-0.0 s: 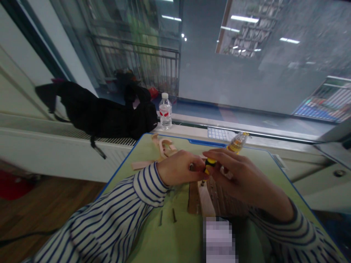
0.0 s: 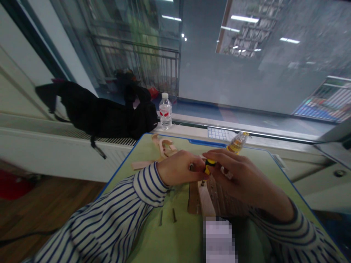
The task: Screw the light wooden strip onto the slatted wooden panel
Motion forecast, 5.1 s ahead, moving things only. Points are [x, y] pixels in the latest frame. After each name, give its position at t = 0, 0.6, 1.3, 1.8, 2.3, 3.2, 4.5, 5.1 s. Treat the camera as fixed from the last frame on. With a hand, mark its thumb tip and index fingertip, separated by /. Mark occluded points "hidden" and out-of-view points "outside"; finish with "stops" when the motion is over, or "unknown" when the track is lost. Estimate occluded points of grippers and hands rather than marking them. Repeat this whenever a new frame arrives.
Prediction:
left hand: [207, 177]/[200, 177] [208, 178]/[205, 174] [204, 178]/[202, 180] [207, 180]/[201, 179] [205, 180]/[201, 180] [208, 183]/[204, 181] [208, 183]/[204, 182] [211, 184]/[204, 178]

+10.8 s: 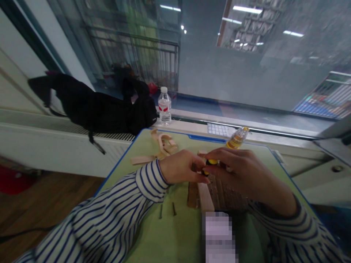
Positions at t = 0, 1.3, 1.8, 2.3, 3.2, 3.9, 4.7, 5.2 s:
left hand: [208, 182]/[202, 179] [208, 180]/[206, 177] [205, 180]/[207, 182] [209, 180]/[204, 178] [209, 180]/[204, 177] [205, 179]/[208, 181] [205, 181]/[204, 182] [212, 179]/[209, 172]

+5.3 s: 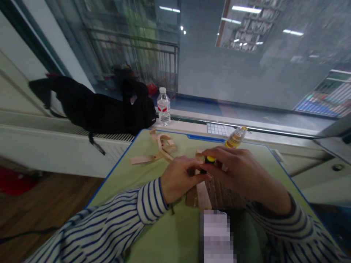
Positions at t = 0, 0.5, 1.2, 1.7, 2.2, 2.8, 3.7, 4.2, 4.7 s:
right hand: [204, 168]/[199, 156] [211, 165]/[202, 160] [207, 167]/[197, 157] [202, 168]/[201, 164] [207, 170]/[195, 159] [202, 166]/[201, 161] [203, 167]/[202, 165] [209, 166]/[199, 160] [204, 166]/[201, 161]

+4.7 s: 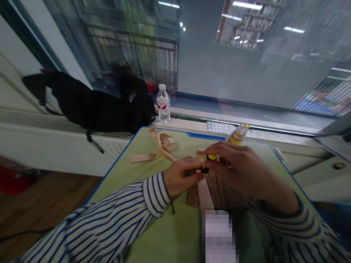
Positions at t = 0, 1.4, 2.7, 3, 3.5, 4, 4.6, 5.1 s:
left hand: [206, 177]/[210, 170] [207, 177]/[207, 170] [205, 174]/[207, 175] [207, 178]/[206, 169] [206, 177]/[209, 173] [207, 177]/[206, 170] [205, 175]/[207, 177] [207, 176]/[206, 172]
right hand: [207, 164]/[203, 159] [209, 165]/[197, 154] [208, 160]/[203, 156] [205, 162]/[202, 158] [206, 165]/[204, 161] [204, 165]/[204, 160] [204, 164]/[205, 163] [204, 167]/[198, 152]

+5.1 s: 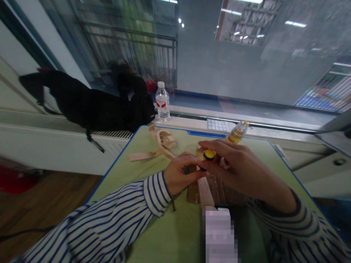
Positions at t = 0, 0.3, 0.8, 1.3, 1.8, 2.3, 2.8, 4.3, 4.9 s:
right hand: [204, 164]/[198, 150] [207, 160]/[199, 154] [204, 160]/[203, 158] [210, 161]/[199, 153] [207, 160]/[204, 157] [209, 162]/[198, 149] [207, 160]/[203, 153] [208, 164]/[200, 155] [205, 164]/[201, 156]

